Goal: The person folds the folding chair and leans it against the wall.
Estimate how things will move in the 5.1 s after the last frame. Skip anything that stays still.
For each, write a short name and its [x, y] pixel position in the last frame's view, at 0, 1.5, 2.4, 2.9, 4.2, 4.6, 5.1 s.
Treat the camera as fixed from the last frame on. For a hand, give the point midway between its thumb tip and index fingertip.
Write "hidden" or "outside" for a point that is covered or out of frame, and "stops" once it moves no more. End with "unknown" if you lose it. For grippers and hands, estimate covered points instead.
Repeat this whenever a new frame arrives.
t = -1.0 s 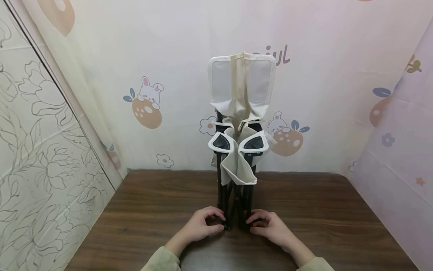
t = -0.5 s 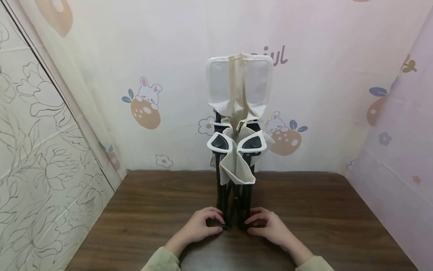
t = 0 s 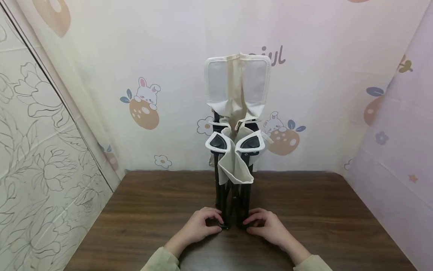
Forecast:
cream folding chair with black legs: [234, 141] [235, 140] [235, 136] [234, 133] [233, 126] stops
left hand: [229, 228] [229, 228] [227, 219] [227, 213] [227, 202] stops
right hand: [253, 228] [252, 228] [250, 219] [249, 214] [248, 203] stops

